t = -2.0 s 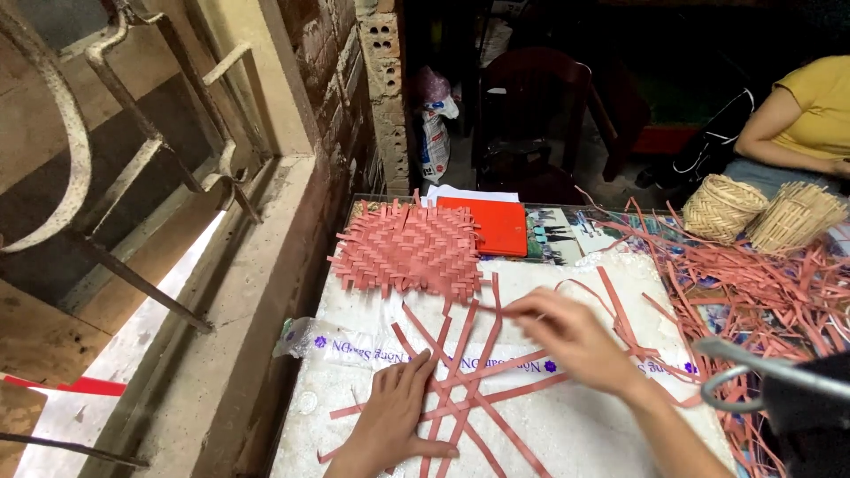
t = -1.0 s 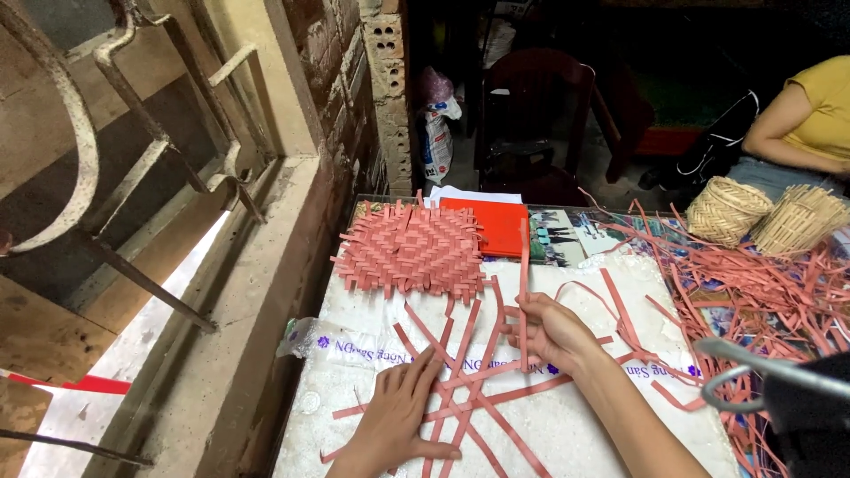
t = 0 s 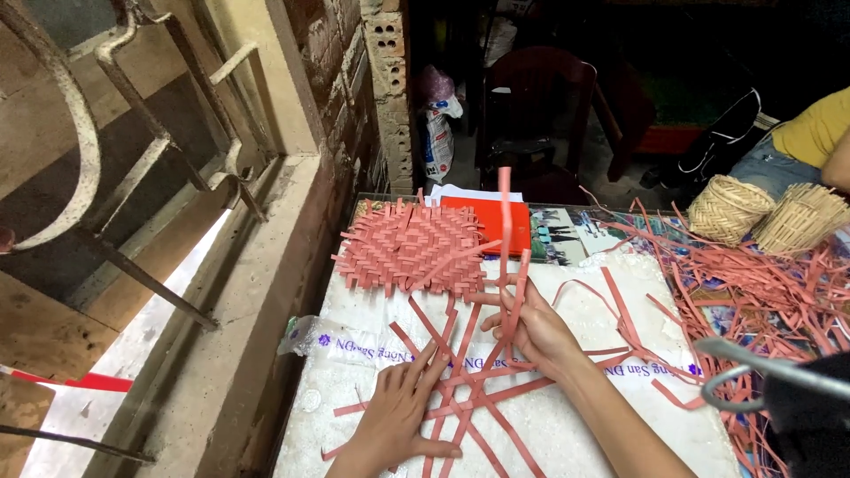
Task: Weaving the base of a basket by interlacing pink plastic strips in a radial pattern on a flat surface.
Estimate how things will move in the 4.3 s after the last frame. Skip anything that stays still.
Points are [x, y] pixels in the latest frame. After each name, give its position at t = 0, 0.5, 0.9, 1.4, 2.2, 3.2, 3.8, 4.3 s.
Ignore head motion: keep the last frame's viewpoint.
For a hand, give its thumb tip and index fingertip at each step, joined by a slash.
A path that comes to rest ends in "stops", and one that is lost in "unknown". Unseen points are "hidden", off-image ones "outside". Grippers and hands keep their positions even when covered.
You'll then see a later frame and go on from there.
single pink plastic strip: [505, 252] [487, 256] [451, 320] [449, 352] [455, 352] [444, 355] stops
right hand: [499, 292]/[501, 273] [501, 285]/[484, 287] [477, 326]/[472, 327] [484, 341]/[472, 348] [515, 345]/[515, 348] [497, 345]/[500, 352] [476, 405]/[465, 351] [475, 413]/[464, 356]

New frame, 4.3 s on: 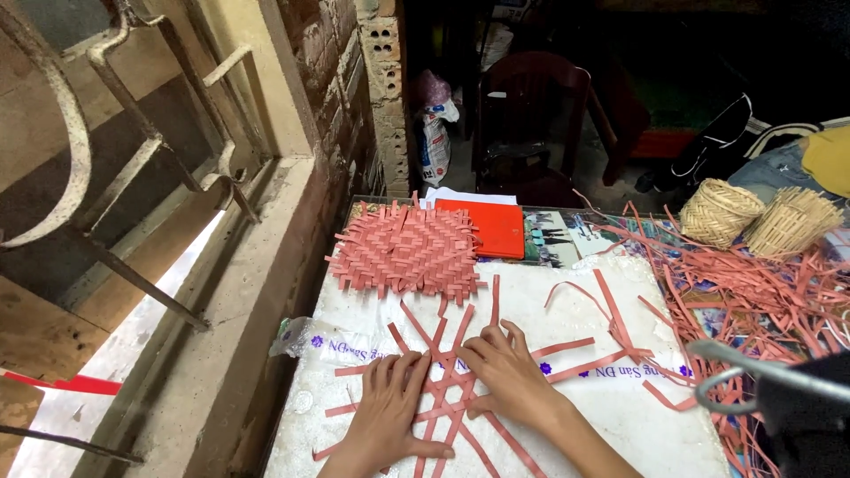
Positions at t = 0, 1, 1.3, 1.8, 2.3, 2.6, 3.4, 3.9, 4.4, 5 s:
left hand: [458, 454]/[428, 355] [446, 408]/[431, 357] stops

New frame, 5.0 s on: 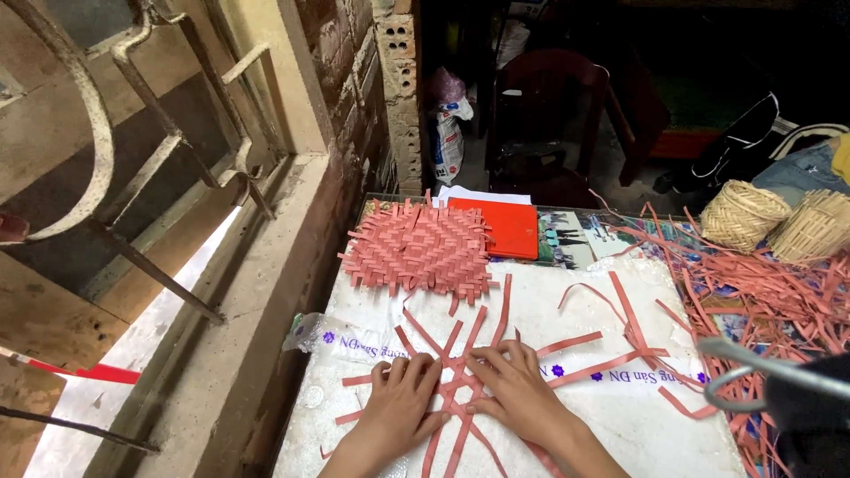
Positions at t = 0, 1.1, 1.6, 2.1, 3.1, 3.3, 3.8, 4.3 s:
left hand: [452, 411]/[440, 363] [426, 359]/[432, 359] [445, 352]/[442, 329] [448, 341]/[448, 336] [455, 329]/[448, 346] [443, 339]/[444, 344] [432, 364]/[444, 355] [442, 355]/[445, 325]
right hand: [465, 407]/[465, 362] [442, 359]/[439, 350] [460, 365]/[451, 369] [464, 367]/[455, 368] [452, 359]/[450, 360] [454, 354]/[452, 356] [455, 349]/[449, 351] [462, 354]/[455, 333]

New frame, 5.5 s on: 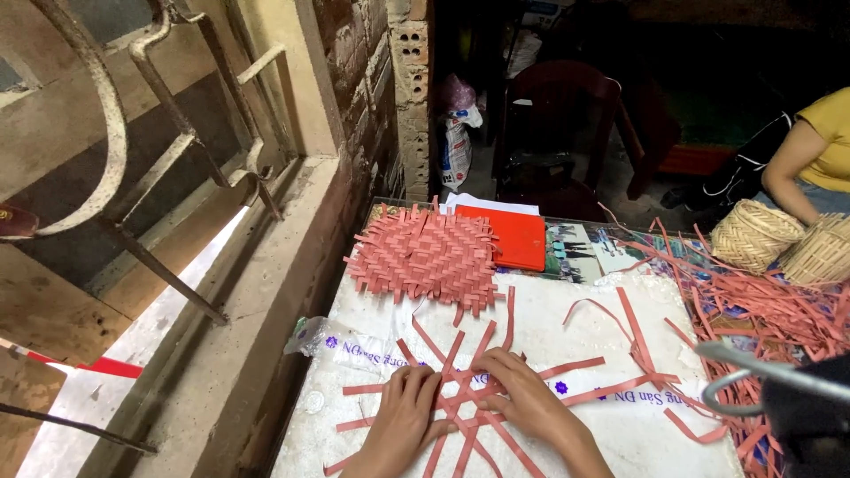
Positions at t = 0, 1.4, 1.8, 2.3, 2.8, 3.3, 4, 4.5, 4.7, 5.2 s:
single pink plastic strip: [448, 374] [457, 377] [457, 377] [456, 376] [454, 376] [451, 376] [451, 376] [452, 374] [455, 381] [461, 404]
star-shaped weave of pink strips: [465, 408] [468, 410] [467, 409] [468, 407] [468, 406] [469, 407] [472, 406] [473, 406] [480, 412] [487, 432]
left hand: [463, 422]/[442, 376] [427, 392]/[457, 377] [430, 390]/[460, 377] [430, 385]/[458, 378] [430, 384]/[458, 377] [433, 392]/[458, 373] [445, 405]/[474, 378] [446, 406]/[476, 379] [462, 413]/[479, 389] [464, 451]/[485, 423]
right hand: [477, 400]/[468, 374] [458, 434]/[470, 392] [459, 432]/[467, 395] [457, 426]/[465, 395] [459, 425]/[467, 398] [467, 429]/[465, 378] outside/[561, 447] [473, 431]/[490, 396] [483, 436]/[497, 401] [495, 456]/[499, 419]

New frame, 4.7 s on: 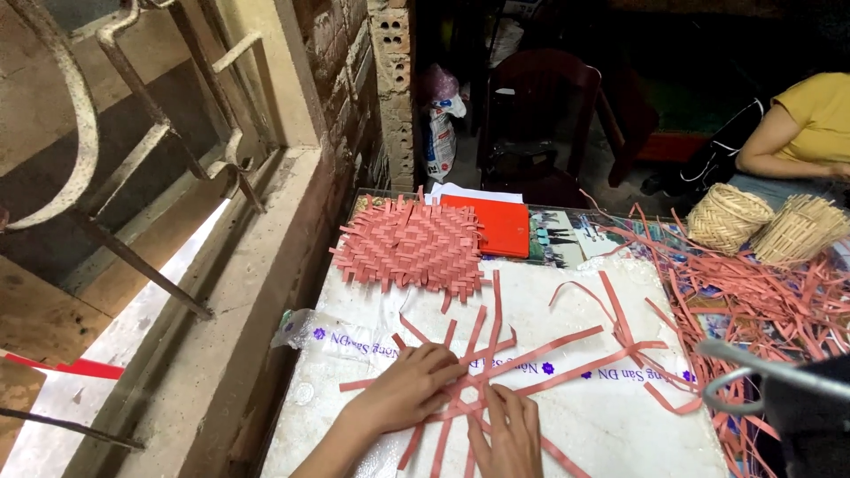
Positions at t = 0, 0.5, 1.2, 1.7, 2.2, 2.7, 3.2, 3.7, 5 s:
single pink plastic strip: [442, 365] [449, 387] [454, 380] stops
star-shaped weave of pink strips: [467, 394] [475, 412] stops
left hand: [450, 395]/[466, 371] [453, 432]/[473, 404] [451, 418]/[461, 387] [453, 420]/[455, 388] [451, 416]/[455, 388] [452, 419]/[469, 389] stops
right hand: [471, 417]/[484, 383] [483, 435]/[486, 400] [472, 432]/[491, 398] [473, 433]/[493, 403] [474, 432]/[489, 404] [473, 433]/[484, 381] [472, 430]/[482, 384] [472, 433]/[485, 384] [474, 429]/[473, 392]

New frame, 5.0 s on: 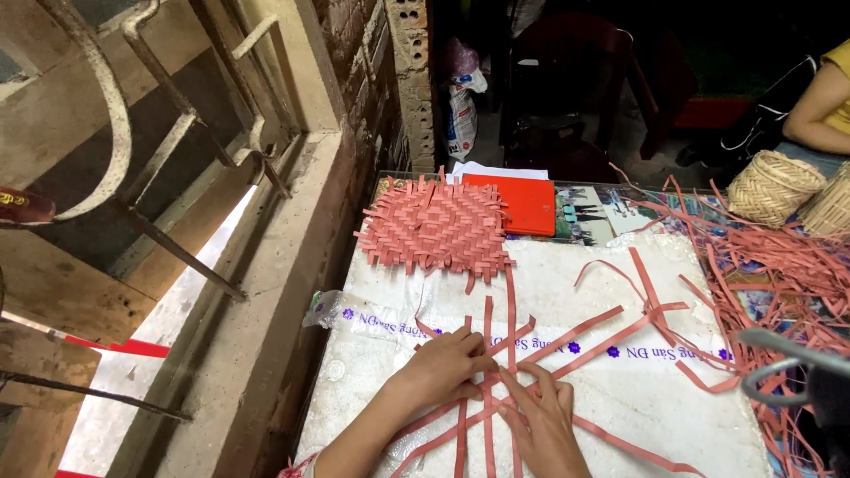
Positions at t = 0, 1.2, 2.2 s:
left hand: [481, 393]/[495, 367] [474, 394]/[485, 368] [447, 380]/[483, 363]
right hand: [501, 405]/[499, 370] [494, 407]/[499, 371] [480, 405]/[496, 374]

